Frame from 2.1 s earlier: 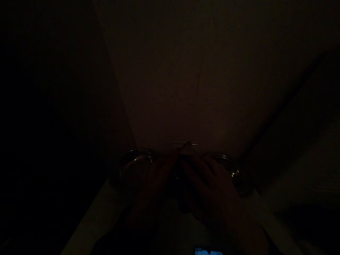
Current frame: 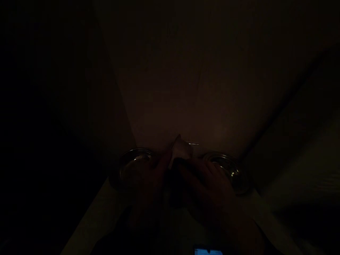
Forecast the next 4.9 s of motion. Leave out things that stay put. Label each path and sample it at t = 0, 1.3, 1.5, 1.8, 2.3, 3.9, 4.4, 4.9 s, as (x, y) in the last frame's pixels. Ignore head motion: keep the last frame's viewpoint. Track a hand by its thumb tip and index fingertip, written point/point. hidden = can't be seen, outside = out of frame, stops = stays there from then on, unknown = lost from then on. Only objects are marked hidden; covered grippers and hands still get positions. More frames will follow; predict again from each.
small shiny metal dish: (180, 149) (185, 160) (184, 159) (187, 152) (188, 153) (184, 149) (186, 157) (185, 153)
dark cloth: (181, 182) (191, 187) (188, 188) (186, 185) (182, 186) (182, 182) (191, 188) (186, 185)
left hand: (172, 149)/(175, 155) (183, 157)/(183, 160) (181, 156)/(182, 159) (182, 157)/(183, 159) (181, 157)/(182, 157) (176, 151)/(178, 154) (181, 158)/(182, 158) (181, 156)/(181, 157)
right hand: (187, 185)/(178, 165) (199, 168)/(194, 152) (196, 174)/(189, 156) (194, 177)/(187, 159) (190, 185)/(181, 166) (190, 182)/(182, 164) (201, 170)/(197, 153) (197, 173)/(192, 156)

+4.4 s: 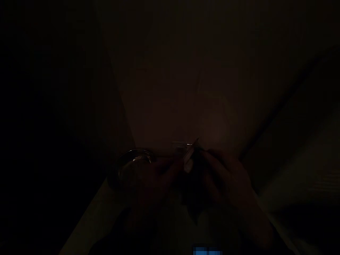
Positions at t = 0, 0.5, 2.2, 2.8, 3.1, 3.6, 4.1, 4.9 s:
small shiny metal dish: (189, 157) (188, 152) hidden (188, 146) (190, 148) (194, 150) (188, 156) (184, 154)
dark cloth: (194, 187) (190, 184) (184, 179) (191, 178) (189, 181) (196, 181) (192, 185) (187, 184)
right hand: (205, 169)/(200, 153) (200, 172)/(195, 155) (190, 183)/(185, 163) (200, 172)/(195, 153) (197, 175)/(190, 157) (203, 167)/(198, 150) (200, 169)/(195, 153) (197, 174)/(192, 157)

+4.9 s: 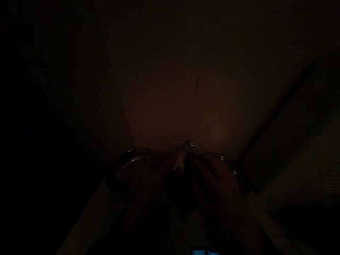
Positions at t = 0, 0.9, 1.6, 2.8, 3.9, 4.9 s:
small shiny metal dish: (182, 156) (185, 157) (188, 155) (190, 154) (187, 152) (184, 150)
dark cloth: (185, 186) (185, 187) (191, 188) (192, 188) (183, 185) (183, 182)
left hand: (176, 154)/(177, 158) (181, 158)/(181, 160) (186, 161)/(187, 161) (187, 161)/(189, 162) (180, 154)/(180, 159) (173, 151)/(174, 157)
right hand: (194, 176)/(190, 159) (195, 176)/(191, 159) (198, 170)/(195, 155) (200, 168)/(195, 153) (191, 181)/(185, 164) (191, 181)/(186, 164)

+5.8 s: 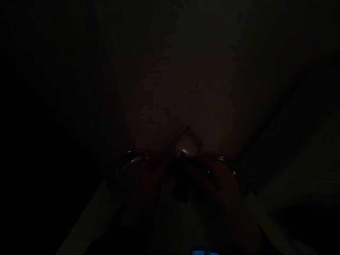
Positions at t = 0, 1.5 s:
dark cloth: (184, 178) (190, 173)
right hand: (192, 182)/(186, 166) (195, 175)/(192, 158)

